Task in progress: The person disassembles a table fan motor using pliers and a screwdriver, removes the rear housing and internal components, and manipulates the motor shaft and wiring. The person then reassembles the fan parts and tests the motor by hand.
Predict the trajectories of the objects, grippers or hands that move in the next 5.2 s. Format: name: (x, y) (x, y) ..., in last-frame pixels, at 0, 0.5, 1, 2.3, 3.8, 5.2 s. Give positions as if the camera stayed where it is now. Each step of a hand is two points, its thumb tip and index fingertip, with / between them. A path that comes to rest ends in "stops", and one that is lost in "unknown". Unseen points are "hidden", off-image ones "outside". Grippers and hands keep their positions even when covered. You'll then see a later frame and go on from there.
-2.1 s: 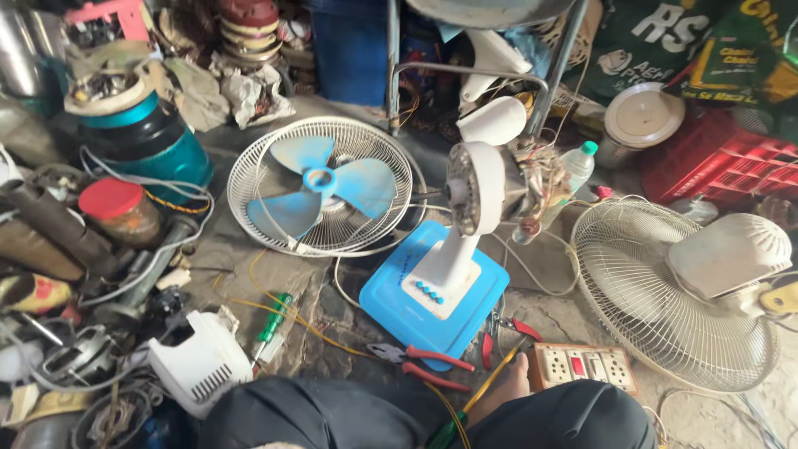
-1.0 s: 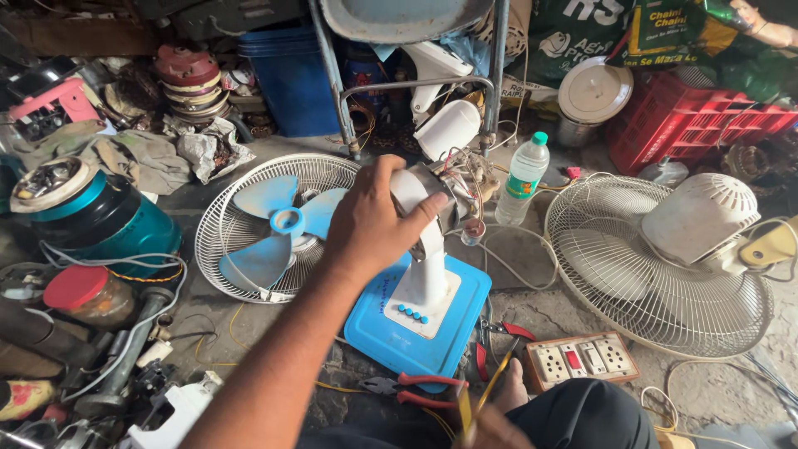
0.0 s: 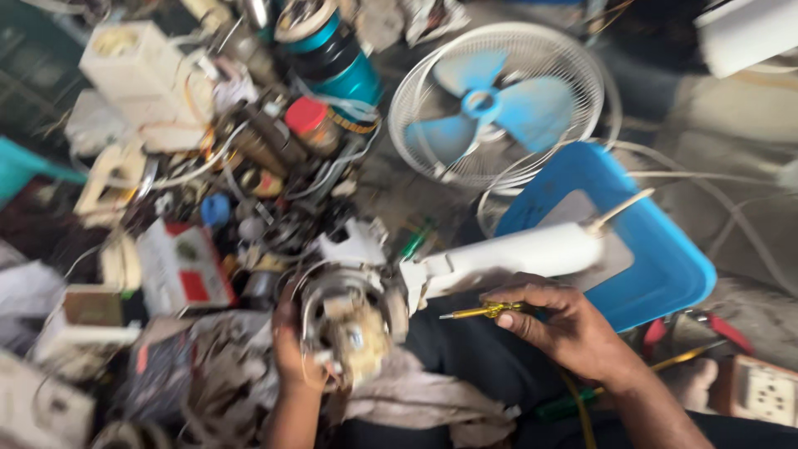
white table fan with blue base: (480, 264) (472, 278) (476, 277) (480, 276) (455, 246) (452, 250)
small yellow tester screwdriver: (486, 311) (417, 313) (410, 314) (397, 317) (379, 282) (382, 286)
left hand: (283, 307)/(306, 275) (269, 330)/(291, 306) (269, 325)/(291, 305) (274, 323)/(293, 300) (339, 328)/(284, 297) (340, 321)/(287, 296)
right hand: (500, 318)/(489, 299) (433, 324)/(425, 301) (425, 324)/(417, 303) (405, 323)/(419, 329) (392, 293)/(384, 270) (396, 293)/(399, 282)

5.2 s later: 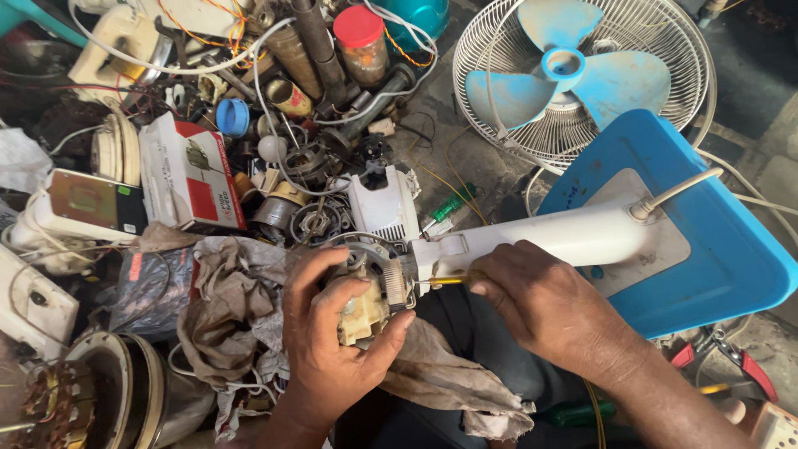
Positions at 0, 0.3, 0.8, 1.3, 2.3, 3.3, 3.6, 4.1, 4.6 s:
small yellow tester screwdriver: (456, 279) (450, 285) (445, 281) (446, 296) (460, 280) (448, 274) (464, 270) (467, 266) hidden
left hand: (407, 316)/(358, 280) (405, 318)/(357, 281) (405, 315)/(357, 279) (407, 315)/(360, 279) (407, 315)/(361, 279) (411, 321)/(358, 275) (402, 314)/(350, 262) (404, 321)/(350, 274) (405, 321)/(353, 274)
right hand: (473, 292)/(479, 280) (464, 301)/(469, 276) (459, 296)/(459, 279) (451, 300)/(441, 274) (415, 289)/(409, 276) (416, 283)/(422, 263) (426, 279)/(429, 269) (417, 292)/(412, 277) (408, 279)/(415, 283)

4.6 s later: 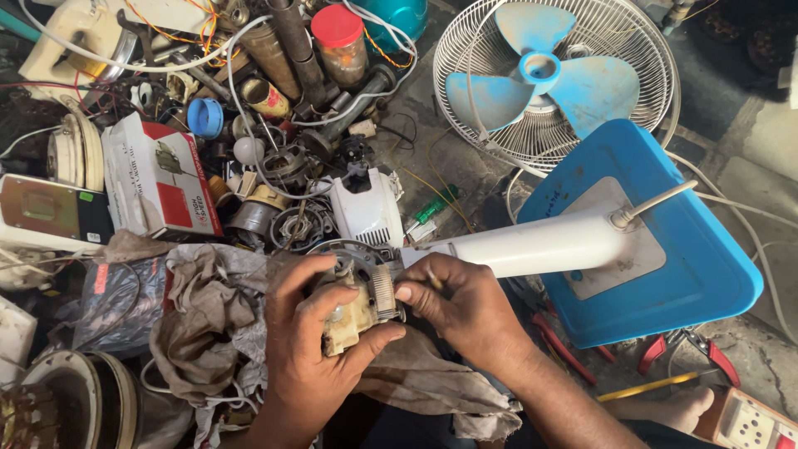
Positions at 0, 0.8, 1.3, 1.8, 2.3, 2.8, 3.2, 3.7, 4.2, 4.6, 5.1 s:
white table fan with blue base: (499, 252) (509, 243) (524, 227) (696, 206) (732, 219) (726, 216) (708, 209) (705, 209) (693, 198) (684, 202) (688, 197)
small yellow tester screwdriver: hidden hidden hidden hidden (649, 317) outside outside outside outside outside outside
left hand: (398, 332)/(345, 288) (245, 295)/(259, 247) (326, 234)/(334, 201) outside/(785, 60) outside/(793, 43) outside (761, 153)/outside (777, 147)/outside outside outside outside
right hand: (399, 289)/(405, 292) (448, 278)/(442, 241) (495, 260)/(508, 220) (680, 211)/(717, 174) (683, 303)/(675, 296) outside outside outside outside outside outside

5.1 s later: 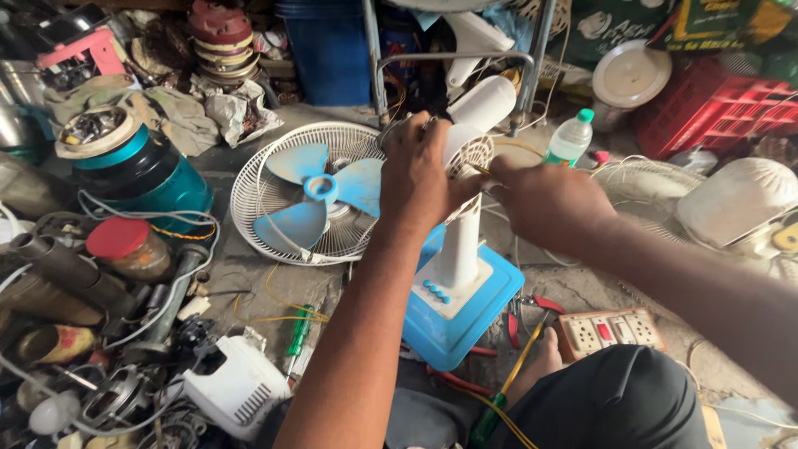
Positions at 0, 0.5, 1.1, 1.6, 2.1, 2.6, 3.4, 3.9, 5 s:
small yellow tester screwdriver: (486, 173) (493, 169) (502, 175) (496, 177) (505, 181) (503, 182) (493, 174) (486, 172) (500, 180)
left hand: (496, 181)/(447, 125) (478, 177)/(446, 127) (468, 173)/(443, 124) (471, 173)/(441, 123) (471, 173)/(442, 121) (470, 174)/(439, 123) (470, 173)/(440, 119) (462, 163)/(465, 145) (448, 172)/(453, 160)
right hand: (496, 186)/(501, 190) (501, 188)/(513, 192) (499, 185)/(501, 172) (504, 189)/(491, 179) (507, 172)/(499, 181) (503, 176)/(501, 182) (501, 182)/(503, 167) (496, 182)/(496, 169) (491, 185)/(490, 164)

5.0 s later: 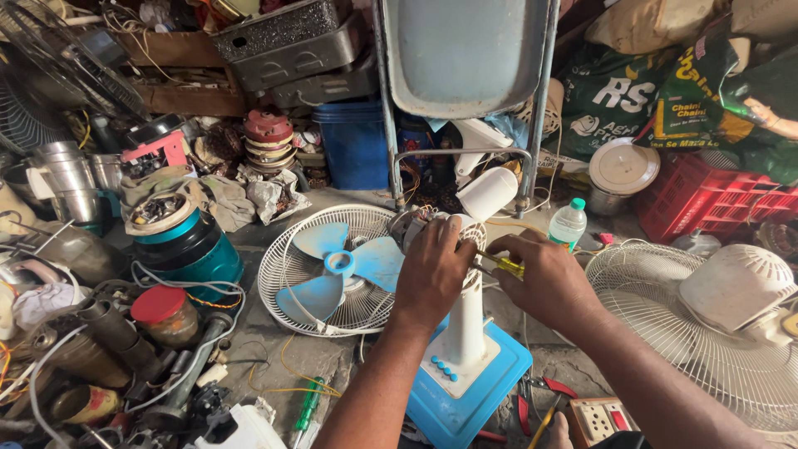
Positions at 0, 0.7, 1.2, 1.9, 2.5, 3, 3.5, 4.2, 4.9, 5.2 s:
small yellow tester screwdriver: (505, 264) (518, 285) (506, 280) (509, 281) (507, 276) (499, 265) (502, 270) (508, 267) (498, 260) (508, 266)
left hand: (458, 256)/(463, 246) (454, 252)/(434, 219) (455, 250)/(435, 215) stops
right hand: (497, 268)/(496, 250) (515, 294)/(516, 273) (512, 289)/(511, 277) (515, 286)/(516, 282) (513, 281)/(513, 282) (514, 283)/(510, 265) (507, 272)/(506, 266) (509, 267)/(505, 255) (505, 266)/(507, 254) (502, 273)/(503, 253)

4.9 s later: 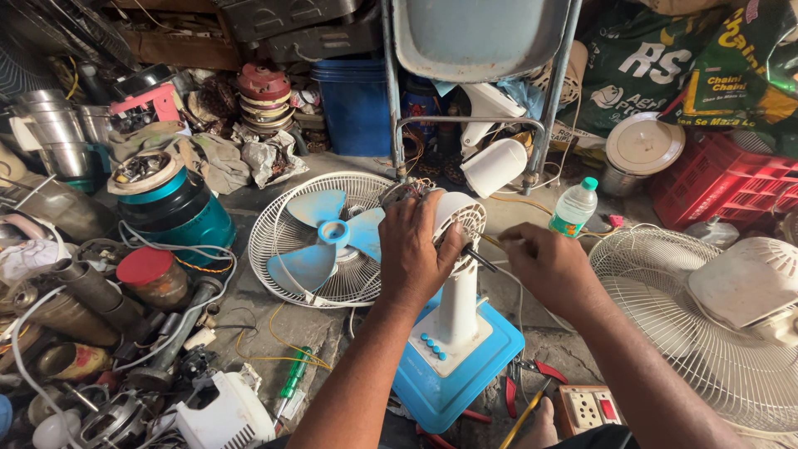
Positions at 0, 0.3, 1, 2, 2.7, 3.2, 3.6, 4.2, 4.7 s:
white table fan with blue base: (460, 286) (459, 285) (458, 293) (452, 295) stops
small yellow tester screwdriver: (499, 243) (509, 250) (486, 293) (453, 272) (456, 267) (457, 264) (460, 265) (471, 271) (464, 258)
left hand: (459, 225)/(439, 190) (459, 224)/(438, 189) (438, 269)/(423, 197) (436, 266)/(422, 198) (443, 266)/(416, 202) (433, 263)/(411, 219) (436, 262)/(416, 219) stops
right hand: (505, 249)/(508, 237) (501, 257)/(504, 235) (483, 301)/(488, 280) (462, 295)/(467, 281) (464, 273)/(459, 283) (459, 276)/(455, 273) (469, 276)/(463, 267) (474, 284)/(477, 273) (472, 284)/(471, 277)

